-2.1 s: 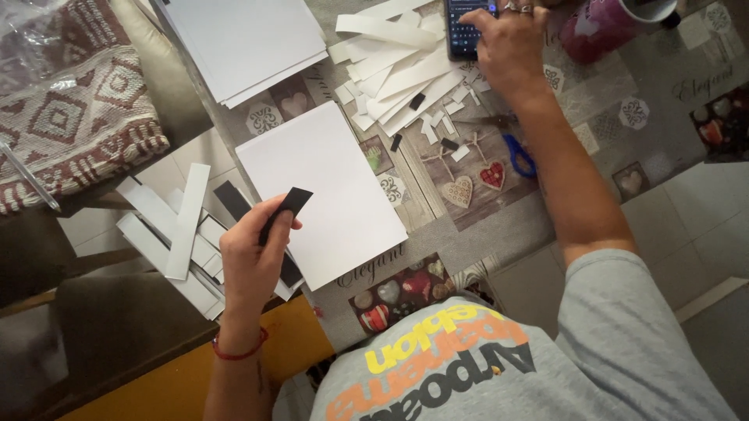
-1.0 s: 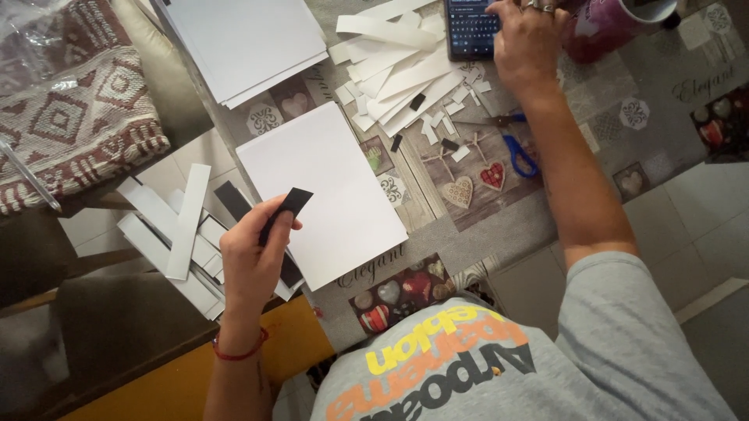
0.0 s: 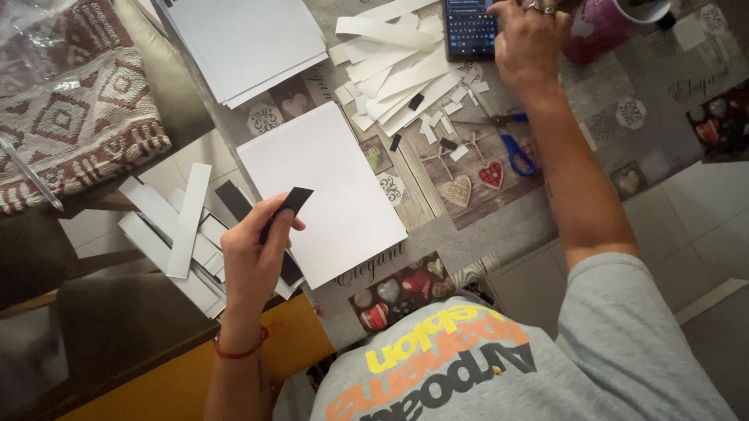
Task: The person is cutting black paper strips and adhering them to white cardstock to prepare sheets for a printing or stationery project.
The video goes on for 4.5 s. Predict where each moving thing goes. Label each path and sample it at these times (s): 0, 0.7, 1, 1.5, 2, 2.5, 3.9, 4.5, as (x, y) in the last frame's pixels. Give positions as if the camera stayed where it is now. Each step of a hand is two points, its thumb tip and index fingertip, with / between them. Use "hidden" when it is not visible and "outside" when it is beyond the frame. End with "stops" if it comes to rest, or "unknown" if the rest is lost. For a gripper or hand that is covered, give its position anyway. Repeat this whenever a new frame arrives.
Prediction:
black adhesive strip: (286, 213) (343, 195) (384, 168) (402, 180) (403, 186) (401, 184) (422, 193) (419, 175)
left hand: (287, 216)/(293, 199) (344, 208)/(336, 166) (395, 207)/(383, 162) (424, 222)/(406, 170) (431, 232)/(396, 168) (432, 231)/(395, 167) (425, 204)/(422, 194) (415, 195)/(414, 162)
right hand: (510, 34)/(493, 7) (356, 179)/(347, 168) (384, 173)/(385, 160) (397, 183)/(400, 169) (401, 185)/(405, 176) (401, 181)/(403, 177) (438, 177)/(439, 178) (422, 168)/(425, 161)

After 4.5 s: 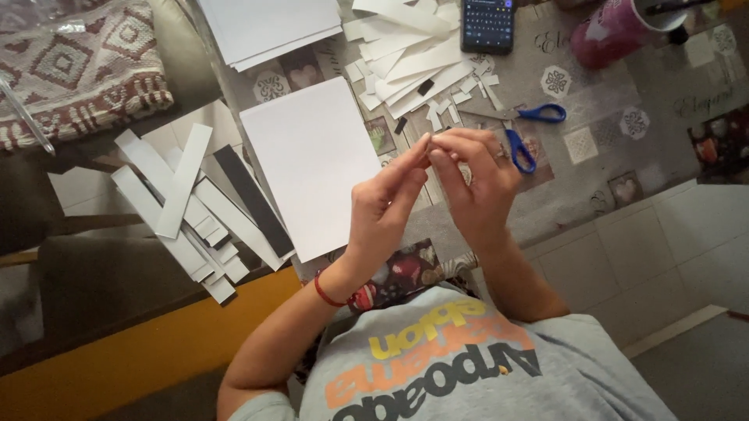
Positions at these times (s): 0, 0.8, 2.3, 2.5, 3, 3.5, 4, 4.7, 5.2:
right hand: (432, 145)/(435, 138) (426, 146)/(429, 141) (426, 146)/(427, 143) (426, 145)/(428, 146) (435, 142)/(436, 144) (426, 154)/(434, 142) (427, 151)/(432, 141) (430, 150)/(433, 141) (439, 154)/(437, 158)

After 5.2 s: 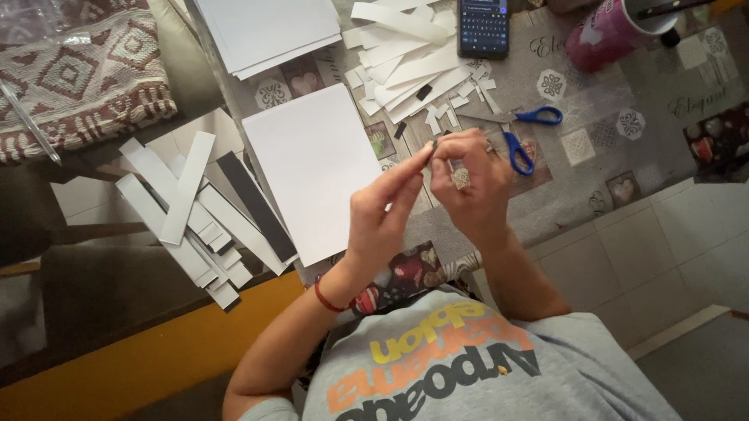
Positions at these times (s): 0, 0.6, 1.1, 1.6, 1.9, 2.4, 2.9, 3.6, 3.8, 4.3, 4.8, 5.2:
black adhesive strip: (434, 150) (371, 130) (261, 134) (312, 207) (328, 185) (316, 142) (313, 143) (309, 137) stops
white backing paper strip: hidden (483, 119) (460, 28) (407, 68) stops
left hand: (420, 181)/(428, 149) (329, 148)/(332, 144) (213, 157)/(216, 150) (287, 219)/(289, 211) (278, 211)/(285, 210) (257, 154)/(259, 146) (260, 151)/(263, 154) (261, 147)/(264, 150) (260, 144)/(250, 132) (264, 145)/(262, 147) stops
right hand: (439, 157)/(436, 161) (498, 96)/(491, 100) (465, 21)/(460, 6) (365, 122)/(351, 146) (361, 139)/(340, 132) (365, 127)/(360, 124) (349, 124)/(348, 126) (346, 116)/(346, 118) stops

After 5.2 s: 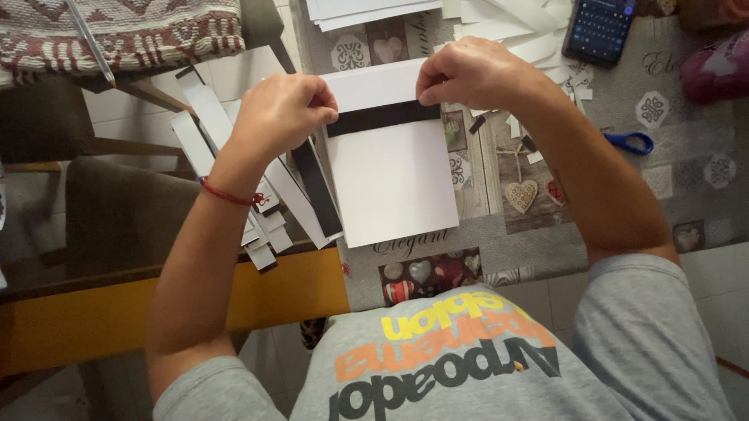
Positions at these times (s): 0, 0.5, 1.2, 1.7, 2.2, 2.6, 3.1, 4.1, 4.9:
white cardstock sheet: (385, 151) (385, 151) (385, 151) (385, 151) (386, 154) (386, 153) (386, 158) outside outside
left hand: (330, 112)/(331, 117) (333, 112)/(332, 117) (328, 112)/(329, 119) (332, 117)/(309, 115) (372, 166)/(370, 123) (374, 174)/(361, 125) (374, 176)/(362, 127) (275, 144)/(279, 106) (301, 143)/(304, 112)
right hand: (424, 99)/(426, 101) (424, 98)/(425, 102) (425, 98)/(426, 102) (430, 100)/(447, 78) (361, 184)/(368, 120) (388, 171)/(413, 106) (405, 251)/(394, 188) (403, 14)/(388, 9) (612, 1)/(630, 8)

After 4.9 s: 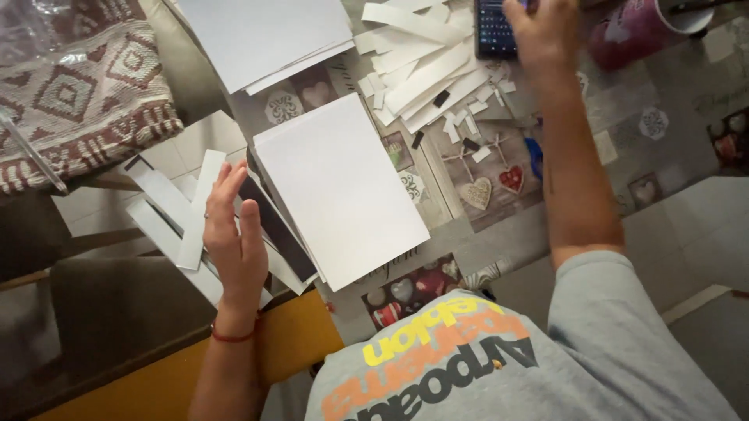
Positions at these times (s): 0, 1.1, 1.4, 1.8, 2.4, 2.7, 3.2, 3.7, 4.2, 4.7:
right hand: (507, 2)/(525, 4) (517, 31)/(525, 12) (514, 29)/(525, 10) (515, 8)/(529, 2) (511, 10)/(533, 16) (499, 21)/(517, 2) (490, 37)/outside (497, 15)/(516, 3) (516, 15)/(524, 11) (518, 15)/(523, 6)

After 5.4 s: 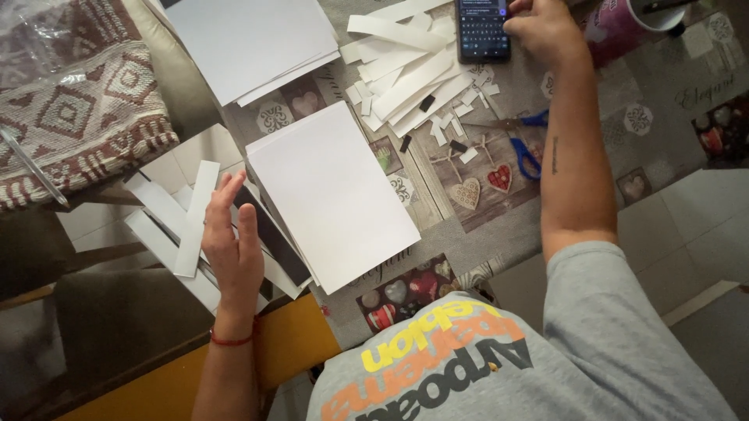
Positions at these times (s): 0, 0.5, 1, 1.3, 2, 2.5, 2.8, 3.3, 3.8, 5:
left hand: (248, 209)/(243, 180) (246, 208)/(242, 180) (248, 208)/(241, 180) (247, 209)/(242, 180) (273, 210)/(259, 186) (305, 219)/(305, 202) stops
right hand: (506, 26)/(503, 17) (504, 31)/(510, 16) (493, 40)/(502, 17) (475, 30)/(496, 23) (505, 21)/(504, 22) (514, 32)/(499, 10) (512, 34)/(498, 12) (512, 36)/(495, 13) (511, 41)/(495, 26) (506, 34)/(498, 20)

